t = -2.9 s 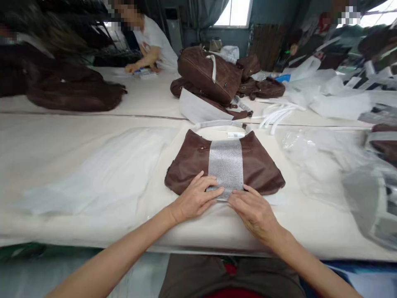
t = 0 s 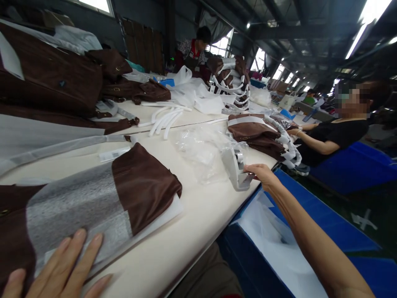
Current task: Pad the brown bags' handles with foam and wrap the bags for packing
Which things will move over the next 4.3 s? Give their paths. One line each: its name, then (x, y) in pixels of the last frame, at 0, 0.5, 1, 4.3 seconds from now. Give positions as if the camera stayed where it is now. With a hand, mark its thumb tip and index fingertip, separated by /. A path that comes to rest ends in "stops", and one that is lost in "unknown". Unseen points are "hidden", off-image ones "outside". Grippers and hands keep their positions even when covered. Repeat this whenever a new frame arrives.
piece of clear tape: (242, 171) (257, 180) (245, 207) (106, 241)
right hand: (243, 165)/(246, 172) (258, 180)/(261, 183) (246, 203)/(249, 210) (243, 201)/(248, 209)

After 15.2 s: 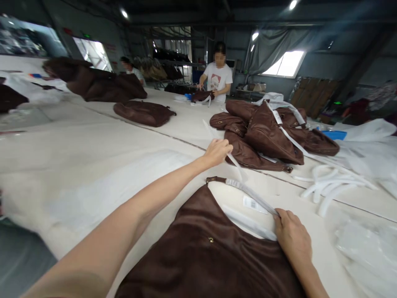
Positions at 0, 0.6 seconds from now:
large brown shoulder bag: (211, 257) (226, 274)
white foam sheet: (223, 151) (147, 182)
left hand: (222, 153)/(227, 155) (150, 186)/(163, 184)

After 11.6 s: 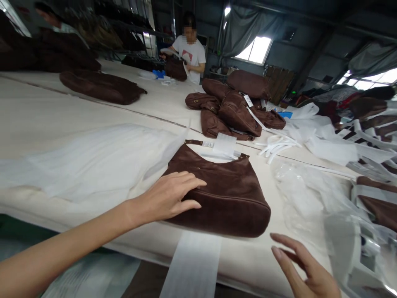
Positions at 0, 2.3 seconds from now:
left hand: (200, 205)/(205, 187) (134, 138)/(145, 133)

